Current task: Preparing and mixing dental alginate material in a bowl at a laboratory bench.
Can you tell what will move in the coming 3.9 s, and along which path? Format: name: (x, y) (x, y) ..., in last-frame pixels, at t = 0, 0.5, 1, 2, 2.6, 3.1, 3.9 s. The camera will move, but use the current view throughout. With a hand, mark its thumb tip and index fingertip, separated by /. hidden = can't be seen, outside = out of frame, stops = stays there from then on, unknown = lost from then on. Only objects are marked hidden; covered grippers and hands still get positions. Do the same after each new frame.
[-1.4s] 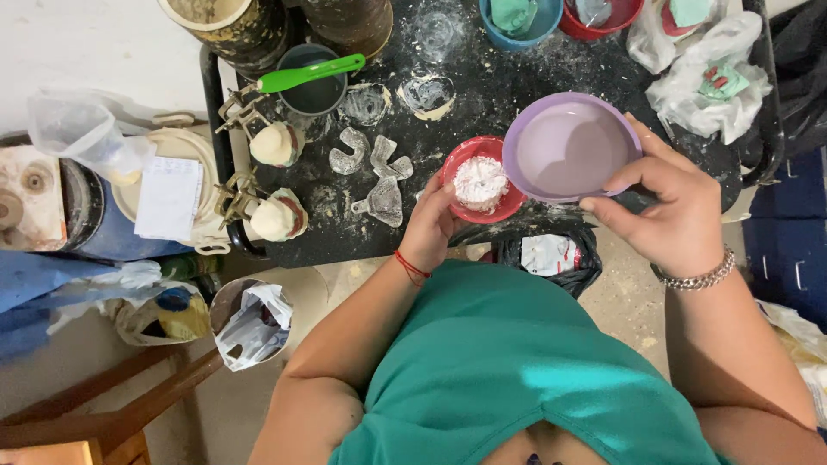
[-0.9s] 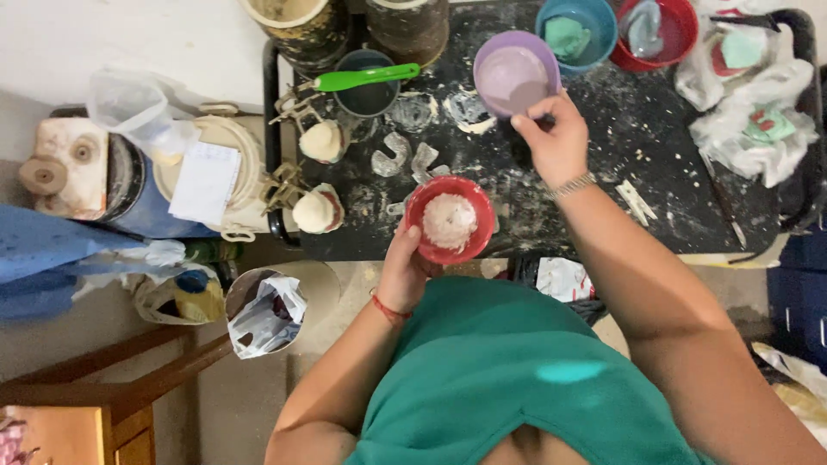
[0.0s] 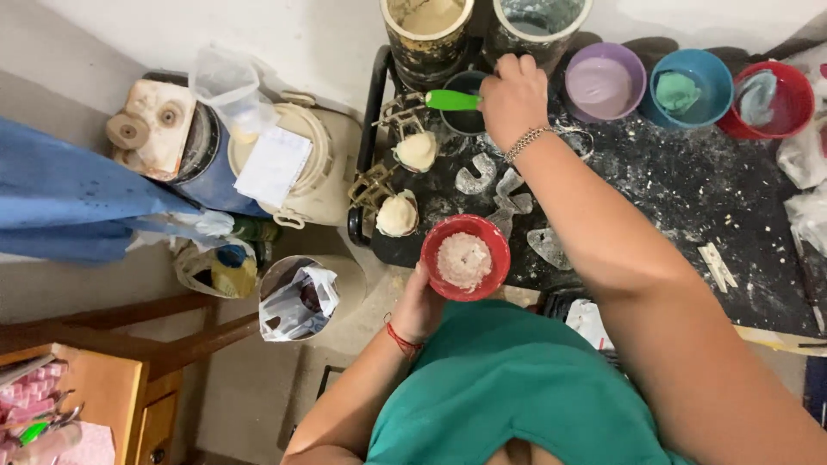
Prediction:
red mixing bowl with powder: (465, 258) (505, 250) (569, 256) (679, 272) (683, 279) (666, 269) (670, 268)
green spatula: (468, 101) (481, 105) (684, 201) (737, 279) (730, 272) (708, 294) (702, 292)
left hand: (423, 262)/(454, 233) (468, 250)/(496, 228) (535, 233)/(567, 227) (657, 227)/(694, 239) (669, 229)/(699, 245) (658, 220)/(687, 239) (676, 220)/(694, 240)
right hand: (482, 103)/(485, 100) (479, 126)/(493, 114) (695, 231)/(687, 208) (761, 286)/(761, 301) (750, 280)/(754, 291) (723, 291)/(731, 306) (711, 297)/(721, 308)

